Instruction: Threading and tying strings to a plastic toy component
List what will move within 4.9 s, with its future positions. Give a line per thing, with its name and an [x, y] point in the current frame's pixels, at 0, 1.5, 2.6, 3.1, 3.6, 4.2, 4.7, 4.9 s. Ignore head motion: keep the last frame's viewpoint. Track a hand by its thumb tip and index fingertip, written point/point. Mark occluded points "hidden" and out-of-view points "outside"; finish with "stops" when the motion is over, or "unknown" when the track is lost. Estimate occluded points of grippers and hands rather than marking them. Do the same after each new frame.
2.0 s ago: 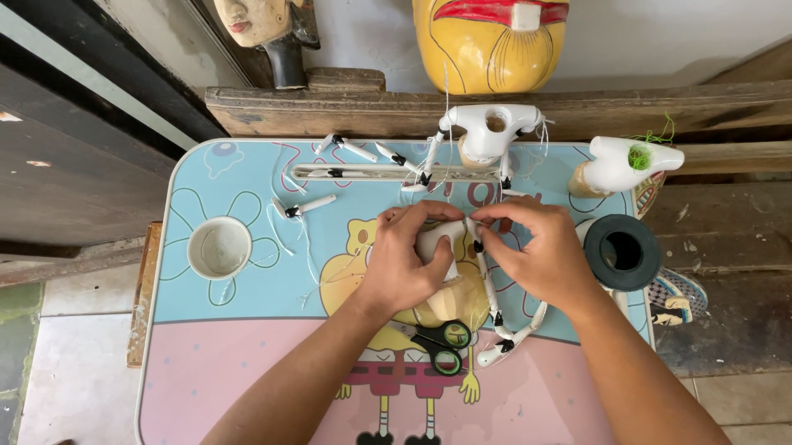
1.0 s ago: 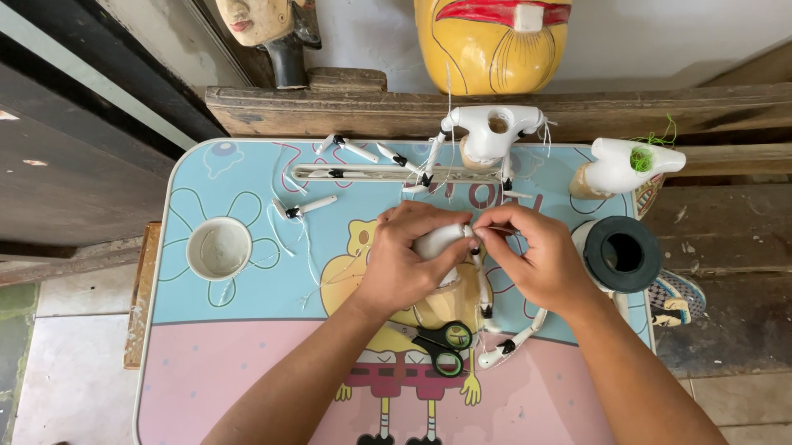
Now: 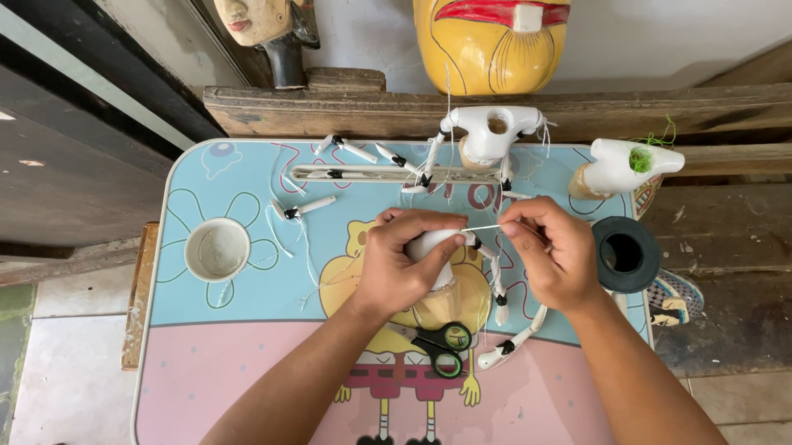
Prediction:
white jointed puppet arm with black bands: [496, 274] [487, 268] [479, 247] [481, 245] [486, 243] [480, 241] [482, 239] [511, 243]
white string: [483, 227] [473, 227] [470, 219] [472, 227] [475, 228] [470, 218] stops
left hand: [460, 237]/[464, 225] [461, 238]/[466, 234] [445, 230]/[452, 231] [445, 252]/[443, 255] [435, 238]/[437, 242] [443, 234]/[446, 233] [447, 235]/[448, 235] [451, 235]/[451, 235]
right hand: [511, 222]/[502, 221] [490, 228]/[486, 236] [477, 237]/[476, 233] [491, 226]/[485, 227] [487, 223]/[492, 218] [483, 231]/[486, 224] [488, 229]/[487, 223] [480, 226]/[478, 225]

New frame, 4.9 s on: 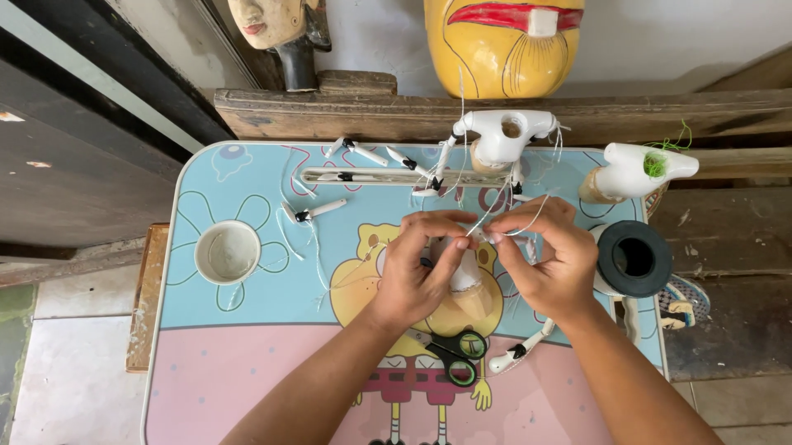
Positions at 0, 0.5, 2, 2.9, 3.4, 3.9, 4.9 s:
white jointed puppet arm with black bands: [526, 247] hidden hidden [500, 234] hidden hidden hidden
white string: [479, 224] [474, 221] [498, 221] [445, 209] [425, 221] [424, 225] [455, 215]
left hand: [465, 239]/[466, 239] [458, 234]/[463, 234] [474, 236]/[476, 232] [454, 220]/[454, 214] [454, 216]/[445, 223] [451, 216]/[443, 227] [450, 218]/[445, 235]
right hand: [494, 230]/[492, 229] [493, 233]/[484, 237] [482, 218]/[481, 213] [466, 228]/[462, 207] [468, 218]/[458, 216] [472, 219]/[463, 216] [474, 227]/[470, 211]

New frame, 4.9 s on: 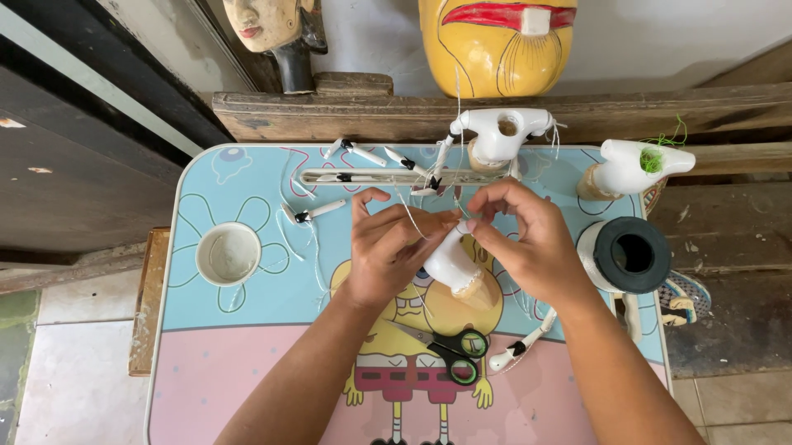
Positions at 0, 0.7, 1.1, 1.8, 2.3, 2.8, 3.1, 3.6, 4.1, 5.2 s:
white jointed puppet arm with black bands: hidden hidden hidden [484, 243] [515, 259] [515, 257] [511, 251] [505, 254] [515, 263] [509, 258]
white string: [453, 213] [455, 218] [463, 236] [441, 233] [480, 216] [475, 214] [474, 212] [485, 223] [465, 229] [478, 205]
left hand: [448, 216]/[443, 233] [451, 219]/[445, 231] [454, 222]/[451, 228] [451, 223]/[448, 228] [452, 222]/[449, 227] [449, 224]/[458, 227] [446, 222]/[443, 222] [432, 216]/[425, 232] [432, 218]/[411, 241] [430, 205]/[431, 189]
right hand: [472, 225]/[468, 209] [462, 225]/[465, 218] [468, 231]/[466, 223] [476, 216]/[473, 209] [516, 191]/[499, 181] [499, 199]/[484, 196] [504, 196]/[492, 196] [507, 206]/[497, 206] [496, 201]/[492, 207] [513, 190]/[503, 184]

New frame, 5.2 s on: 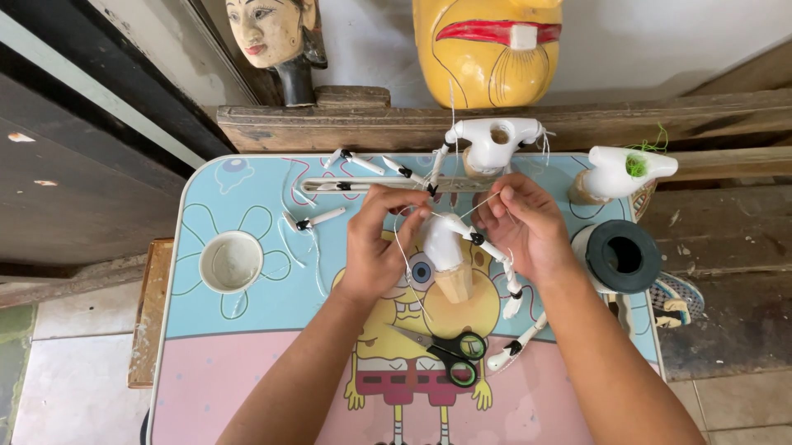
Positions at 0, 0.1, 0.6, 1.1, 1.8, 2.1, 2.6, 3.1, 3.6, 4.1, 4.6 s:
white string: [473, 209] [476, 210] [472, 207] [476, 214] [474, 224] [475, 224] [471, 227] [460, 225] [452, 224] [453, 227] [429, 211]
left hand: [426, 210]/[427, 194] [426, 211]/[423, 197] [432, 213]/[421, 210] [402, 202]/[391, 191] [445, 230]/[441, 201] [443, 229]/[438, 210] [447, 228]/[434, 222] [447, 228]/[435, 226] [429, 231]/[425, 245] [407, 236]/[422, 216] [425, 223]/[421, 206]
right hand: [506, 194]/[497, 189] [511, 195]/[503, 185] [524, 212]/[510, 176] [496, 215]/[490, 172] [477, 230]/[457, 208] [478, 232]/[454, 209] [478, 241]/[456, 209] [468, 243]/[456, 220] [460, 234]/[456, 220] [461, 229]/[458, 228] [458, 220]/[457, 222]

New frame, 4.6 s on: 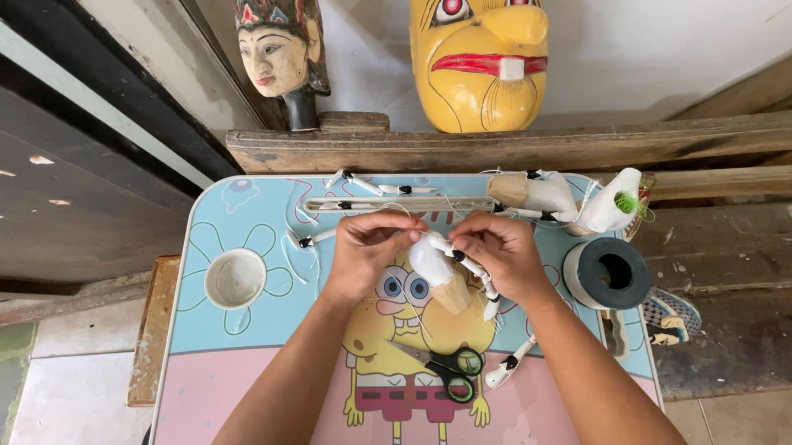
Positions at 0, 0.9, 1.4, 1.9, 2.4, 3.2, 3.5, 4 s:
white jointed puppet arm with black bands: [483, 276] [479, 281] [477, 281] [472, 284] [465, 287] [484, 273] stops
white string: [424, 230] [422, 233] [422, 232] [440, 243] [439, 240] [462, 231] [460, 222] [459, 221]
left hand: [421, 241]/[417, 225] [415, 229]/[411, 219] [413, 229]/[410, 218] [406, 227]/[403, 203] [408, 221]/[402, 200] [444, 221]/[453, 205] [446, 221]/[456, 205] [454, 222]/[462, 208]
right hand: [452, 238]/[451, 240] [455, 250]/[447, 247] [456, 248]/[448, 245] [460, 244]/[454, 249] [461, 234]/[455, 238] [490, 218]/[491, 220] [481, 216]/[486, 212] [458, 209]/[466, 196]

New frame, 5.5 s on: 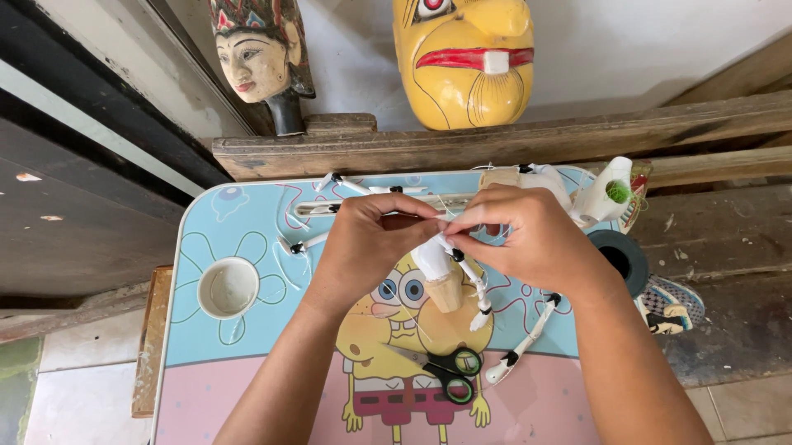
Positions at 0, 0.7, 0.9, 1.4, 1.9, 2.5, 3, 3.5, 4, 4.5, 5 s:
white jointed puppet arm with black bands: [475, 279] [471, 281] [473, 280] [475, 280] [474, 280] [474, 280] [476, 280] [473, 282] [501, 287] [488, 276] [493, 293]
left hand: [439, 227]/[439, 216] [438, 228]/[441, 236] [440, 225]/[442, 236] [443, 228]/[441, 240] [440, 229]/[441, 237] [433, 231]/[436, 241] [412, 235]/[414, 239] [426, 247]/[427, 239] [403, 233]/[417, 226] [388, 248]/[426, 215] [386, 224]/[408, 208]
right hand: [454, 239]/[447, 233] [450, 217]/[435, 222] [446, 222]/[431, 224] [465, 211]/[453, 215] [487, 213]/[472, 211] [468, 230]/[457, 229] [484, 232]/[479, 231] [481, 247]/[463, 219] [464, 242]/[456, 225] [467, 231]/[451, 210] [472, 243]/[465, 223]

